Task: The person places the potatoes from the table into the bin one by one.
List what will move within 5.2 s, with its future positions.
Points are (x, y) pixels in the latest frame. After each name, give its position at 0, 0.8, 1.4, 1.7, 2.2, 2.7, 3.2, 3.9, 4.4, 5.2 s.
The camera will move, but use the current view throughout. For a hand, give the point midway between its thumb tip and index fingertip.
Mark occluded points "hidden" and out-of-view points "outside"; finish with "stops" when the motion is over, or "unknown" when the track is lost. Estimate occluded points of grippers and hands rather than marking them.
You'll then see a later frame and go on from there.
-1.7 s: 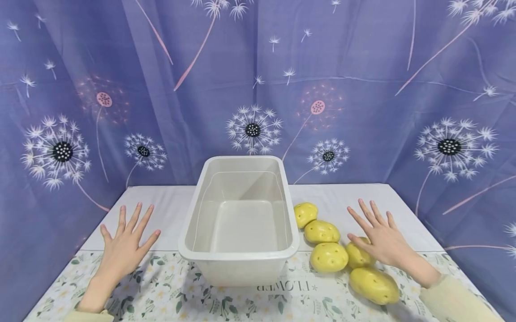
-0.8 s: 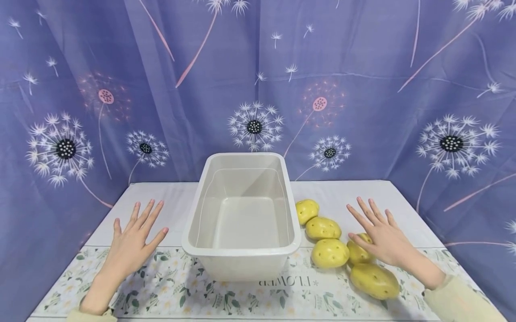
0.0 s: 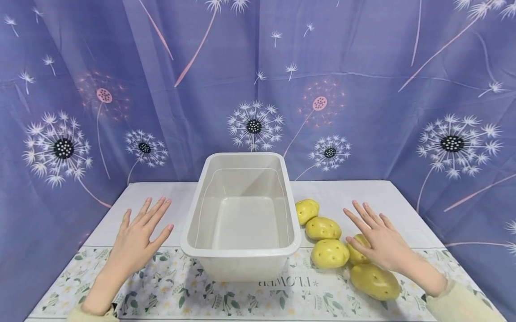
left hand: (174, 213) (185, 226) (203, 236) (209, 240) (216, 242) (220, 243) (221, 245) (221, 245) (222, 244) (223, 240)
right hand: (349, 223) (341, 227) (338, 234) (334, 238) (330, 244) (327, 249) (326, 254) (323, 261) stops

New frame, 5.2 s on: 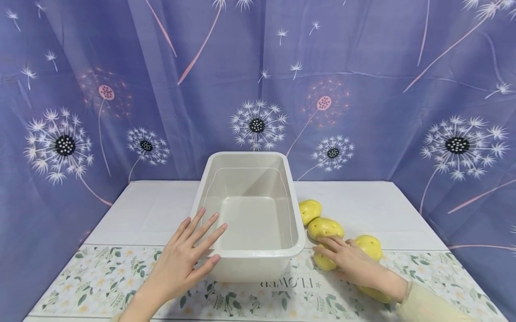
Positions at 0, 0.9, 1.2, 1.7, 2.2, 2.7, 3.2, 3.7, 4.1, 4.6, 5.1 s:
yellow potato: (331, 257) (331, 256) (331, 256) (331, 254) (332, 248) (333, 239) (333, 231) (332, 222) (329, 214) (324, 208) (319, 201)
right hand: (325, 261) (326, 260) (327, 260) (327, 257) (329, 250) (329, 242) (331, 234) (331, 225) (326, 218) (322, 212) (317, 205)

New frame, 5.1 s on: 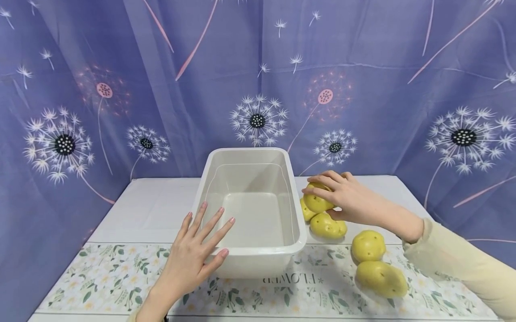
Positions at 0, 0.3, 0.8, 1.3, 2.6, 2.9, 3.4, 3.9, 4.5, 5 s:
yellow potato: (320, 198) (314, 193) (304, 190) (292, 180) (273, 165) (270, 163) (268, 161) (266, 160) (265, 160) (263, 162)
right hand: (318, 202) (314, 197) (305, 193) (293, 185) (271, 169) (269, 166) (266, 165) (264, 163) (263, 164) (261, 167)

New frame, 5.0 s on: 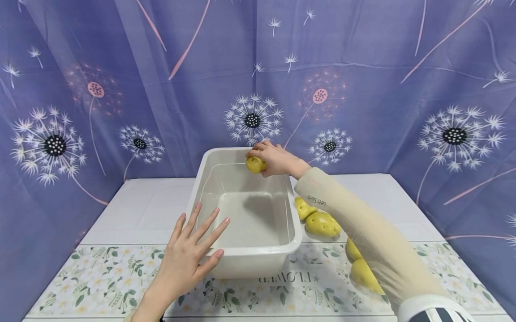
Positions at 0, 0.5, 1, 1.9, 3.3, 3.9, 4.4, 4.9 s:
yellow potato: (258, 162) (257, 167) (256, 170) (239, 218) stops
right hand: (257, 167) (256, 171) (256, 173) (258, 172) (268, 182) (272, 183) (277, 186) (283, 187)

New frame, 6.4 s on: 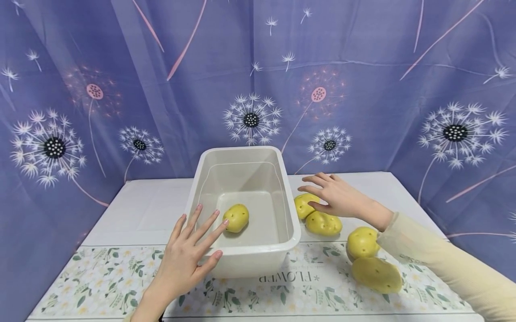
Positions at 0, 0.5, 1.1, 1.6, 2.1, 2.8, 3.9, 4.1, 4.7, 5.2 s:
right hand: (306, 197) (311, 202) (313, 209) (315, 213) (316, 217) (317, 223) (317, 225) (317, 228) stops

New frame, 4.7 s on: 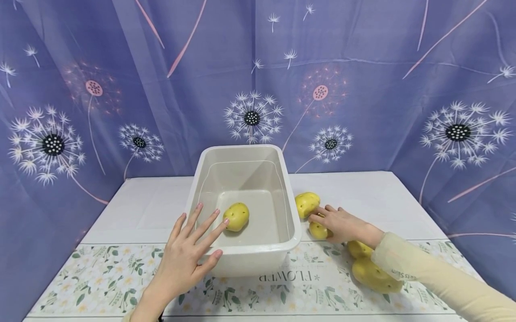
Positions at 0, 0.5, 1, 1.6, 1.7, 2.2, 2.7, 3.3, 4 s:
yellow potato: (325, 227) (325, 228) (325, 228) (327, 229) (326, 227) (327, 222) (327, 212) (326, 207) (322, 198)
right hand: (318, 231) (319, 230) (318, 231) (321, 232) (322, 230) (324, 224) (326, 214) (325, 210) (324, 201)

